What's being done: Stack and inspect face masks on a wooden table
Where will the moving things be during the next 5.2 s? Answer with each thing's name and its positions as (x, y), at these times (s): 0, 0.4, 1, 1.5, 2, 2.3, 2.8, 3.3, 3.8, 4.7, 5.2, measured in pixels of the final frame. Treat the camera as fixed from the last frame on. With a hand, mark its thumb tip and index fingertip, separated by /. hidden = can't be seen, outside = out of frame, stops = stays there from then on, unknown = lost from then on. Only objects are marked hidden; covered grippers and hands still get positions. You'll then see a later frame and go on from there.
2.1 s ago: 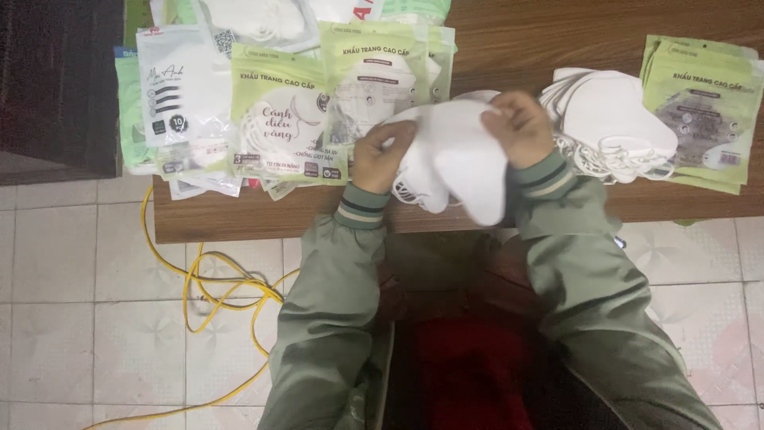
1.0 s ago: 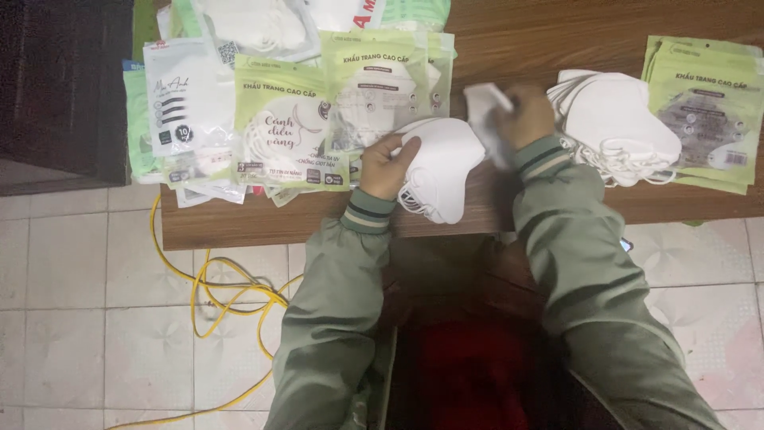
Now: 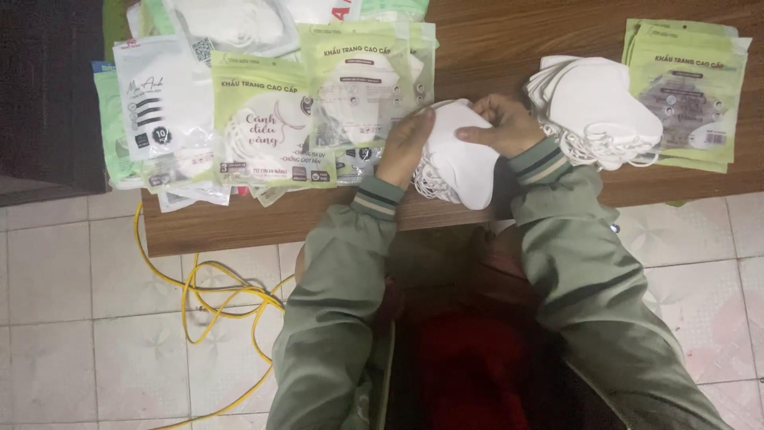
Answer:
stack of white face masks: (456, 153) (436, 135) (383, 124) (397, 133) (397, 133) (400, 140) (418, 149) (417, 149) (404, 140) (428, 162) (411, 144)
small pile of white face masks: hidden hidden (456, 131) (434, 152) stops
white face mask: hidden hidden hidden (473, 134) (476, 128) (450, 164) (426, 155) hidden hidden hidden hidden
white face mask: hidden hidden hidden hidden hidden hidden hidden (472, 131) (481, 122) (436, 171) hidden
left hand: (431, 115)/(442, 116) (396, 112)/(392, 91) (339, 116)/(344, 96) (375, 127)/(371, 111) (385, 130)/(386, 118) (410, 140)/(403, 126) (398, 136)/(399, 133) (397, 131)/(399, 129) (385, 125)/(388, 122) (412, 140)/(413, 136) (397, 130)/(400, 127)
right hand: (460, 130)/(474, 115) (485, 93)/(486, 96) (448, 153)/(447, 132) (467, 133)/(487, 82) (492, 93)/(494, 88) (463, 121)/(465, 112) (466, 114)/(479, 79) (467, 126)/(481, 80) (508, 82)/(512, 80) (439, 128)/(439, 123) (466, 113)/(471, 95)

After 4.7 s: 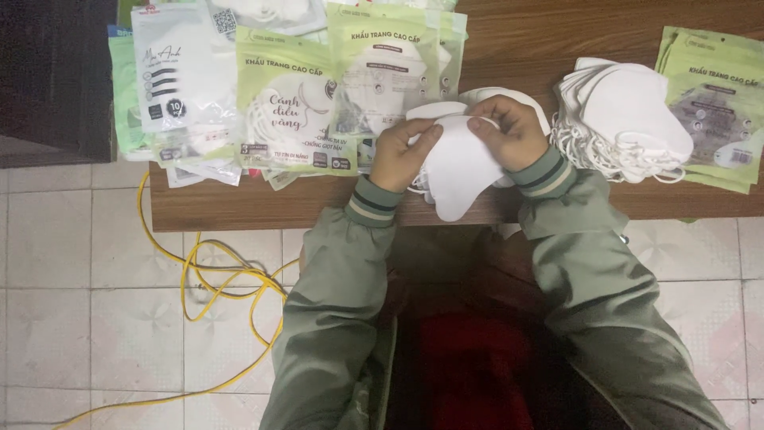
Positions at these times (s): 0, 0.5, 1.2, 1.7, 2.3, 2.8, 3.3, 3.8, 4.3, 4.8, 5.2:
stack of white face masks: (454, 155) (438, 135) (439, 136) (439, 135) (431, 129) (452, 154) (451, 155) (436, 136) stops
white face mask: hidden hidden hidden (495, 136) (515, 112) (461, 164) (458, 165) hidden hidden hidden hidden
white face mask: hidden hidden hidden hidden hidden hidden hidden hidden (494, 134) (502, 113) (488, 153)
left hand: (440, 130)/(440, 127) (425, 119)/(428, 116) (424, 126)/(423, 119) (424, 124)/(422, 118) (414, 119)/(411, 111) (427, 121)/(429, 120) (433, 127)/(434, 124) (416, 117)/(420, 113) stops
right hand: (469, 120)/(469, 115) (496, 108)/(503, 90) (494, 128)/(516, 78) (508, 109)/(506, 94) (561, 73)/(565, 73) (477, 113)/(478, 108) (470, 115)/(471, 112) (487, 128)/(513, 89) (492, 128)/(511, 85) (538, 76)/(543, 72) (507, 107)/(513, 94)

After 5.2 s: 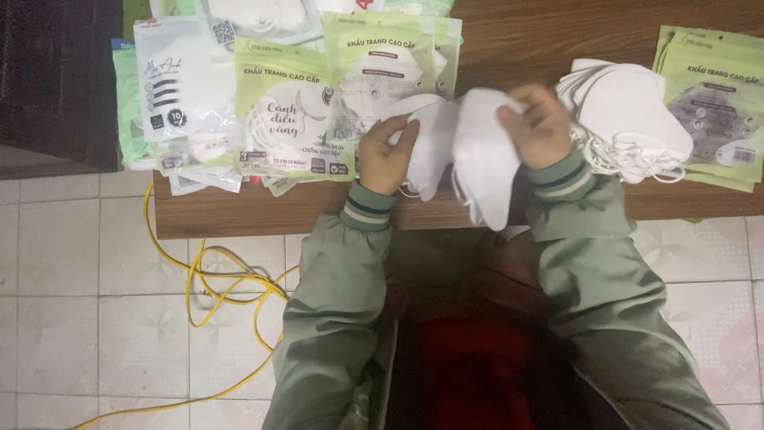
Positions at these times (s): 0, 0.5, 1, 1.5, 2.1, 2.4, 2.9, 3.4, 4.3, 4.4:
stack of white face masks: (427, 141) (444, 155) (438, 145) (439, 145) (439, 146) (438, 146) (428, 148) (450, 158) (438, 149) (439, 148)
white face mask: (485, 155) (451, 163) hidden hidden hidden hidden hidden hidden hidden hidden
white face mask: hidden hidden hidden hidden (490, 140) (499, 124) (473, 161) (457, 165) hidden hidden
left hand: (414, 127)/(413, 120) (423, 130)/(423, 124) (418, 127)/(418, 121) (419, 127)/(419, 121) (420, 132)/(418, 124) (419, 132)/(417, 123) (420, 128)/(418, 121) (429, 132)/(425, 124) (421, 131)/(420, 124) (422, 132)/(420, 124)
right hand: (503, 110)/(508, 97) (462, 123)/(463, 120) (491, 109)/(501, 95) (485, 131)/(510, 91) (503, 107)/(505, 93) (532, 82)/(534, 78) (493, 109)/(498, 100) (468, 119)/(472, 113) (481, 130)/(506, 88) (478, 132)/(507, 85)

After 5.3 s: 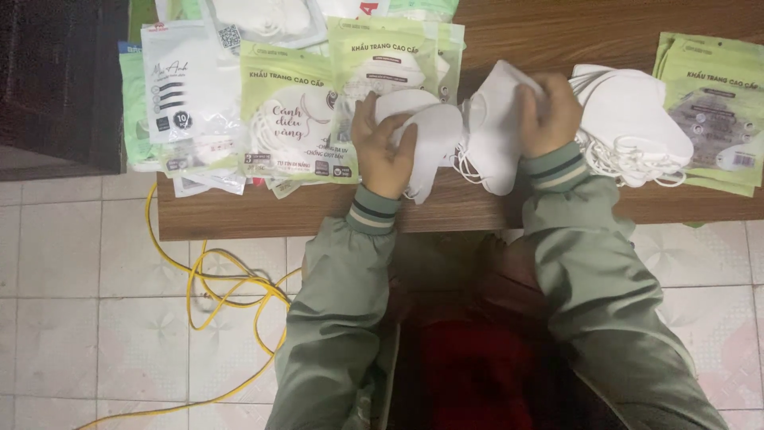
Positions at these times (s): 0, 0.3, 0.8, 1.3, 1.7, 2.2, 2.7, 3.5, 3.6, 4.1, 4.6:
stack of white face masks: (425, 137) (421, 137) (446, 159) (430, 160) (418, 136) (402, 112) (420, 101) (383, 99) (384, 99) (398, 97) (428, 108)
small pile of white face masks: (487, 158) (487, 158) (487, 158) (487, 158) (487, 158) (487, 158) (487, 158) (487, 158) (487, 158) (487, 158) (609, 144)
white face mask: (497, 124) (508, 134) (451, 164) hidden hidden hidden hidden hidden hidden hidden hidden
white face mask: hidden hidden hidden hidden hidden (438, 171) (438, 171) (434, 178) (436, 178) (466, 121) (516, 122)
left hand: (414, 129)/(412, 119) (403, 121)/(400, 110) (423, 125)/(414, 103) (417, 139)/(408, 109) (403, 138)/(405, 119) (389, 99)/(381, 87) (408, 116)/(400, 82) (361, 96)/(354, 76) (363, 95)/(354, 77) (377, 92)/(372, 73) (411, 91)/(408, 80)
right hand: (527, 85)/(531, 82) (531, 95)/(540, 87) (464, 126)/(468, 120) (434, 144)/(444, 113) (477, 117)/(469, 114) (428, 122)/(443, 86) (444, 159)/(420, 134) (415, 152)/(438, 96) (424, 148)/(433, 103) (457, 104)/(467, 71) (536, 99)/(531, 80)

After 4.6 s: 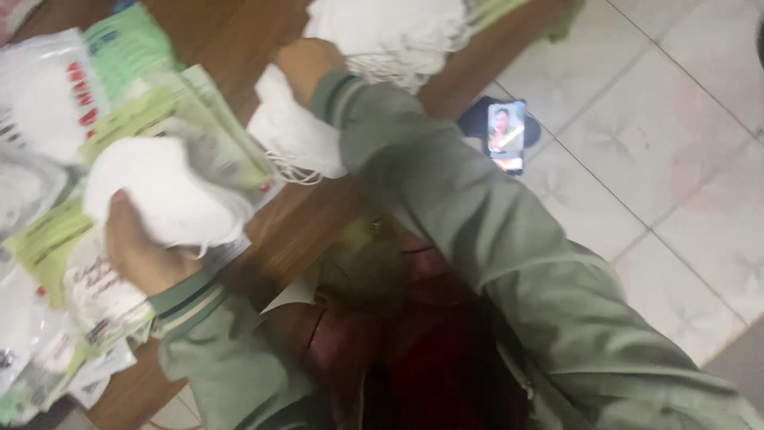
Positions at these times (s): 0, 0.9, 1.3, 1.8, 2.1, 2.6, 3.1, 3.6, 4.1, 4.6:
stack of white face masks: (167, 193) (202, 195) (179, 189) (181, 189) (184, 191) (189, 190) (186, 190) (201, 195) (189, 199) (200, 208)
small pile of white face masks: (292, 131) (92, 268) stops
white face mask: (290, 119) (193, 198) hidden hidden hidden hidden hidden hidden hidden hidden
white face mask: hidden hidden hidden hidden (299, 129) (299, 129) (286, 117) (251, 144) (242, 142) (218, 168)
left hand: (118, 204)/(123, 186) (168, 196)/(182, 193) (135, 200)/(149, 189) (138, 199)/(152, 189) (143, 198)/(158, 190) (148, 196)/(164, 192) (147, 196)/(165, 193) (162, 193)/(173, 185) (155, 196)/(173, 196) (164, 193)/(175, 186)
right hand: (300, 78)/(282, 65) (199, 129)/(192, 126) (293, 117)/(257, 62) (293, 120)/(261, 75) (294, 120)/(263, 63) (292, 129)/(264, 64) (281, 101)/(271, 89) (221, 145)/(211, 123) (209, 114)/(213, 112) (217, 139)/(187, 110)

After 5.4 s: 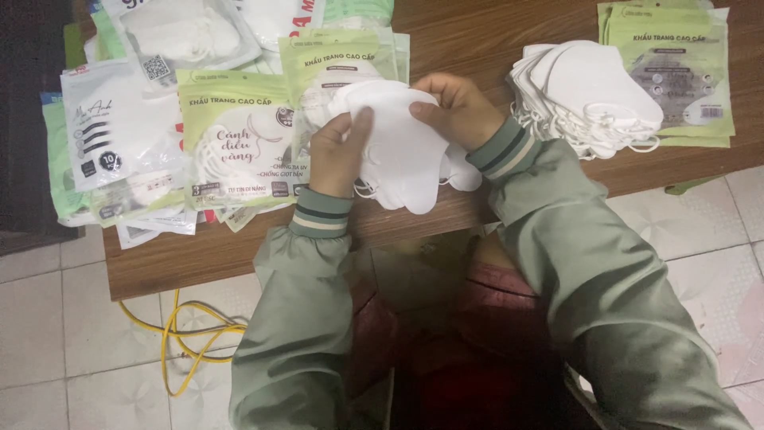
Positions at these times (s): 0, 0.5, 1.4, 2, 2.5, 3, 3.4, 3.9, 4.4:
stack of white face masks: (388, 143) (381, 134) (389, 136) (383, 136) (386, 134) (372, 146) (388, 150) (338, 111) (350, 119)
small pile of white face masks: (461, 167) (461, 167) (461, 167) (461, 167) (461, 167) (461, 167) (461, 167) (461, 167) (444, 127)
white face mask: hidden hidden hidden (455, 134) (447, 83) (424, 128) (393, 146) hidden hidden
left hand: (361, 113)/(372, 119) (351, 115)/(351, 115) (353, 114)/(359, 110) (353, 114)/(357, 111) (358, 112)/(356, 111) (346, 109)/(350, 103) (358, 111)/(361, 100) (292, 97)/(287, 94) (312, 104)/(271, 77)
right hand: (415, 109)/(409, 99) (457, 114)/(455, 82) (461, 126)/(462, 108) (463, 101)/(462, 91) (474, 42)/(479, 32) (436, 77)/(436, 71) (408, 97)/(411, 90) (389, 180)/(388, 121) (472, 105)/(460, 70)

